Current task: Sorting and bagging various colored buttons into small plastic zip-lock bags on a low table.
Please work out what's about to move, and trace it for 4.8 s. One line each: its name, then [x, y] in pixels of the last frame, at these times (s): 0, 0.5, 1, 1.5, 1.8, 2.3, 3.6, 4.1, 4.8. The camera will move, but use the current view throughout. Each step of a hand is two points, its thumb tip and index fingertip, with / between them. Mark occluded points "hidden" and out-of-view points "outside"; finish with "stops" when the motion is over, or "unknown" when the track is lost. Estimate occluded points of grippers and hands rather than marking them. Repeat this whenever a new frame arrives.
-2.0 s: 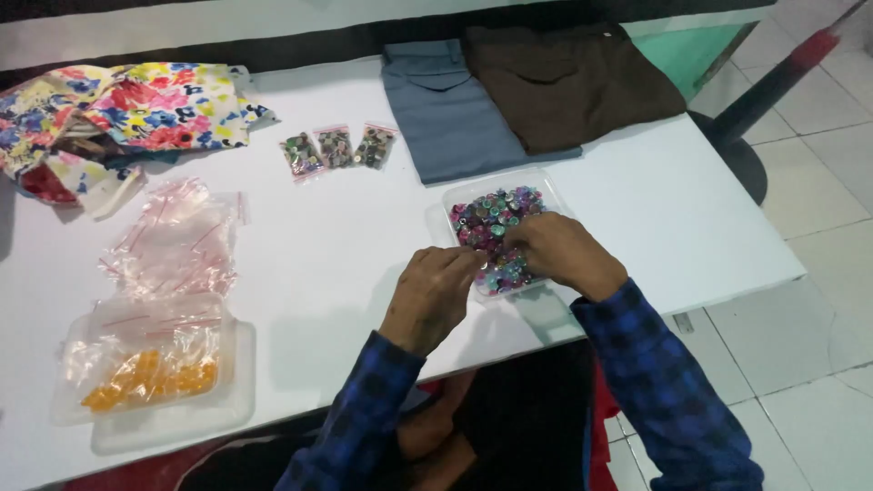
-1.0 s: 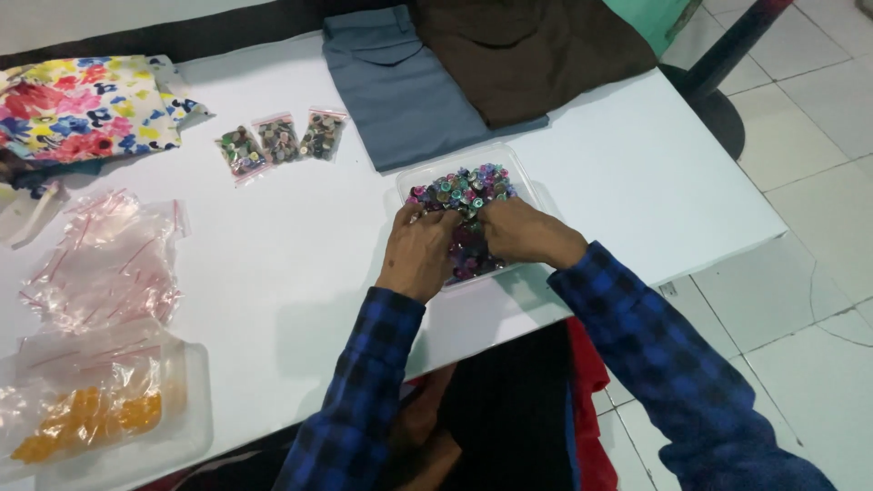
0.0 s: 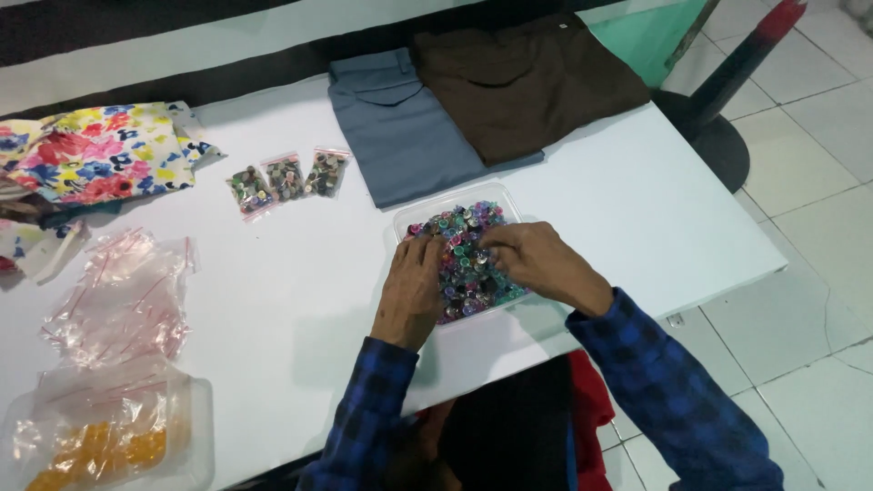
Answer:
left hand: [423, 277]/[446, 239] [424, 280]/[440, 245] [434, 263]/[449, 244] [430, 257]/[446, 235] [430, 262]/[448, 234] [430, 266]/[445, 231] [421, 262]/[446, 230] stops
right hand: [502, 249]/[483, 244] [496, 272]/[487, 266] [496, 260]/[487, 254] [484, 257]/[479, 253] [483, 257]/[473, 245] [498, 236]/[485, 239] [512, 257]/[483, 257] [488, 269]/[463, 271] [479, 260]/[461, 249]

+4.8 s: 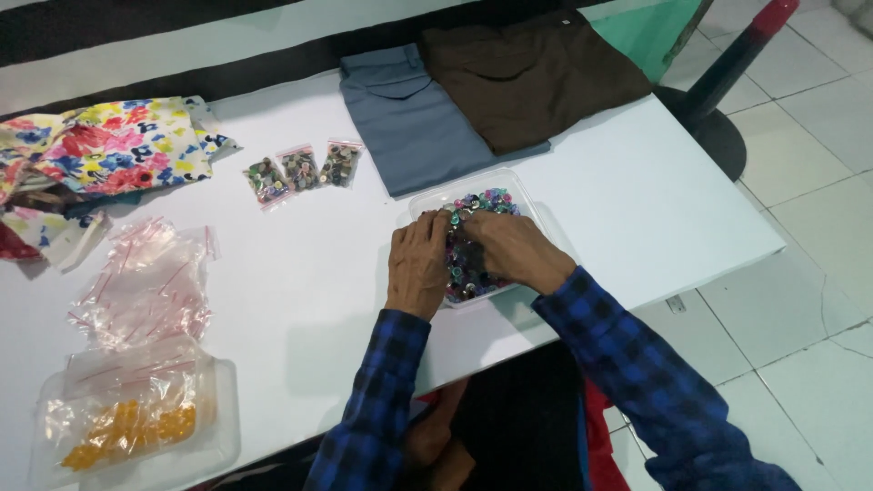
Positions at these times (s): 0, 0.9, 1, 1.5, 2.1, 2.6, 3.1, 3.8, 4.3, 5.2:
left hand: [432, 244]/[450, 213] [459, 248]/[464, 229] [460, 254]/[464, 237] [456, 246]/[464, 233] [454, 248]/[462, 243] [454, 252]/[461, 245] [463, 253]/[460, 249] [457, 251]/[459, 244] [456, 254]/[456, 247] [434, 252]/[436, 248]
right hand: [487, 246]/[470, 235] [478, 243]/[470, 246] [475, 244]/[467, 247] [486, 241]/[478, 227] [511, 237]/[490, 233] [492, 236]/[486, 233] [476, 243]/[468, 243] [483, 241]/[477, 234] [487, 229]/[475, 225] [457, 250]/[437, 245]

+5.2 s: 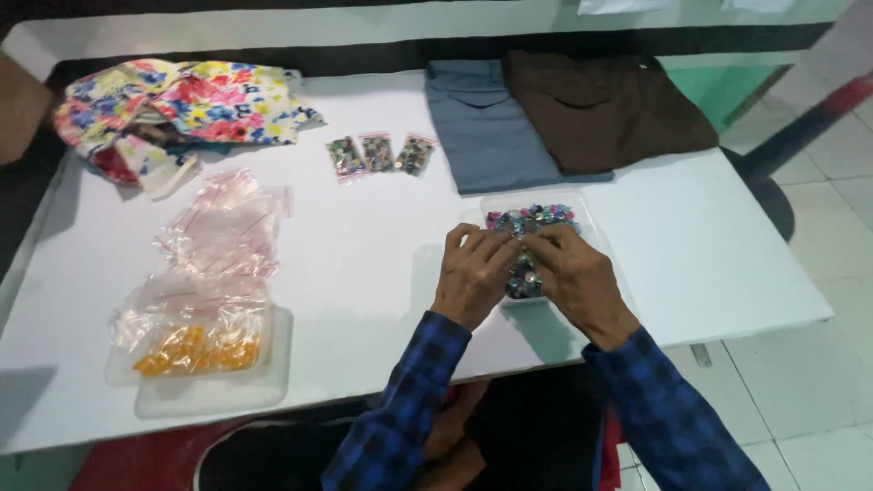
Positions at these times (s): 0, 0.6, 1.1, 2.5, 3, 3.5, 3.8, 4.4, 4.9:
left hand: [517, 248]/[522, 244] [380, 309]/[381, 305] [380, 314]/[383, 298] [394, 321]/[382, 296] [537, 262]/[545, 254] [534, 256]/[540, 250] [532, 257]/[545, 251] [538, 254]/[545, 244] [543, 250]/[550, 244]
right hand: [538, 252]/[520, 243] [389, 308]/[386, 299] [391, 313]/[388, 281] [401, 320]/[398, 291] [575, 249]/[562, 234] [600, 245]/[585, 246] [593, 242]/[578, 243] [574, 245]/[567, 249] [591, 248]/[592, 240]

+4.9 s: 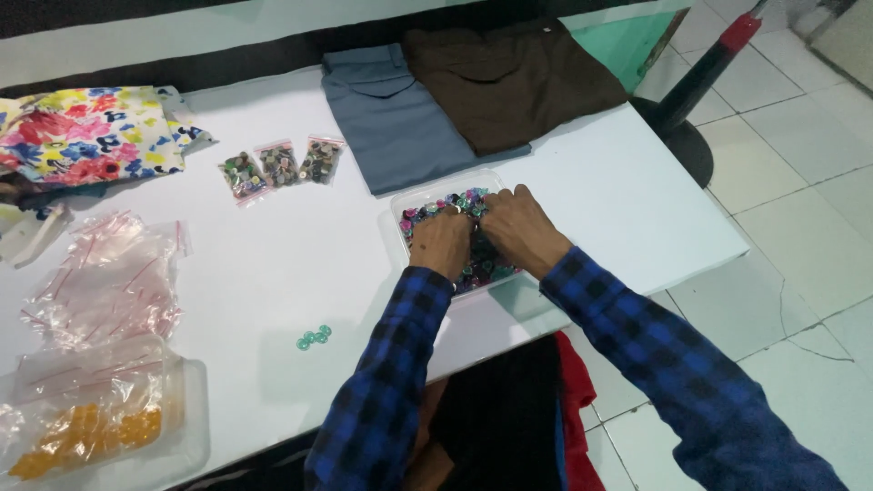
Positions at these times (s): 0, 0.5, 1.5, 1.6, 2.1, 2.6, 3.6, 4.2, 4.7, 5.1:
left hand: [457, 238]/[464, 230] [460, 239]/[464, 234] [463, 242]/[472, 224] [469, 237]/[473, 222] [468, 228]/[468, 208] [449, 226]/[448, 209] [297, 364]/[292, 363] [298, 358]/[286, 337] [302, 363]/[295, 340] [300, 365]/[294, 342]
right hand: [499, 229]/[500, 220] [505, 223]/[505, 220] [501, 229]/[494, 219] [494, 231]/[488, 219] [483, 228]/[476, 195] [456, 223]/[451, 205] [301, 364]/[295, 344] [315, 356]/[309, 318] [320, 354]/[303, 335] [315, 354]/[306, 331]

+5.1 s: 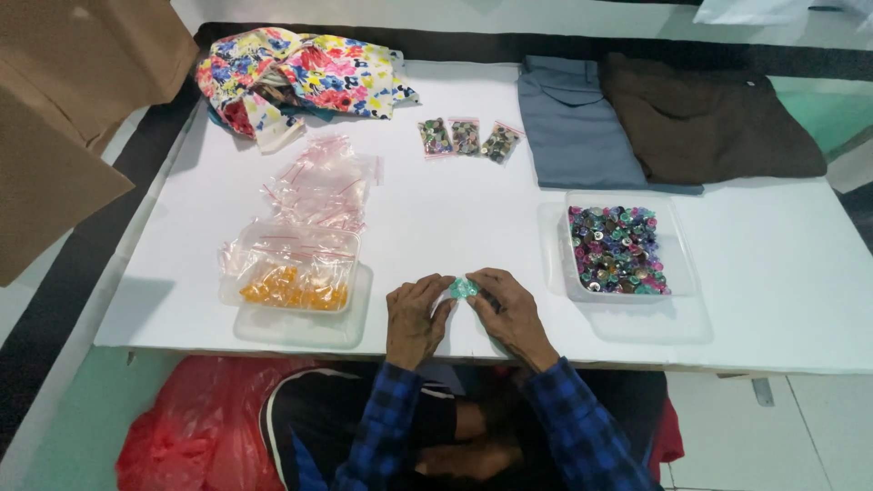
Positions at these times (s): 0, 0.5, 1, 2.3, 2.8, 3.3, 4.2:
right hand: [472, 297]/[469, 276] [473, 298]/[472, 273] [475, 297]/[475, 271] [472, 297]/[478, 270] [468, 292]/[475, 265] [466, 291]/[471, 273] [487, 293]/[495, 266]

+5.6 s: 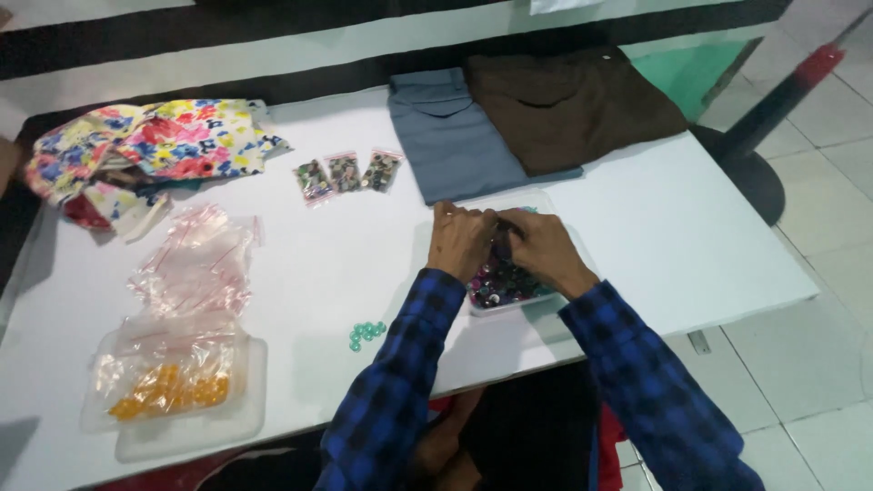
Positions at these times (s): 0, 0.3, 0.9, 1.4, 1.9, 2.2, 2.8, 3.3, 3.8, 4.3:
bunch of teal buttons: [367, 334] [367, 334] [357, 331] [337, 339] stops
small clear zip-lock bag: hidden hidden hidden hidden [178, 242] [174, 242] [287, 324] [317, 347] [315, 355] [317, 343]
left hand: [484, 231]/[490, 224] [461, 244]/[459, 235] [347, 349]/[340, 342] [302, 346]/[295, 332] [294, 343]/[272, 309] [289, 343]/[265, 310] [285, 320]/[277, 312] [312, 344]/[287, 337] [330, 355]/[315, 352] [323, 359]/[312, 354]
right hand: [512, 233]/[495, 218] [474, 247]/[461, 233] [357, 354]/[366, 324] [298, 315]/[286, 300] [197, 265]/[185, 256] [188, 236]/[169, 224] [307, 297]/[301, 297] [339, 343]/[345, 336] [344, 360]/[333, 321] [358, 363]/[344, 351]

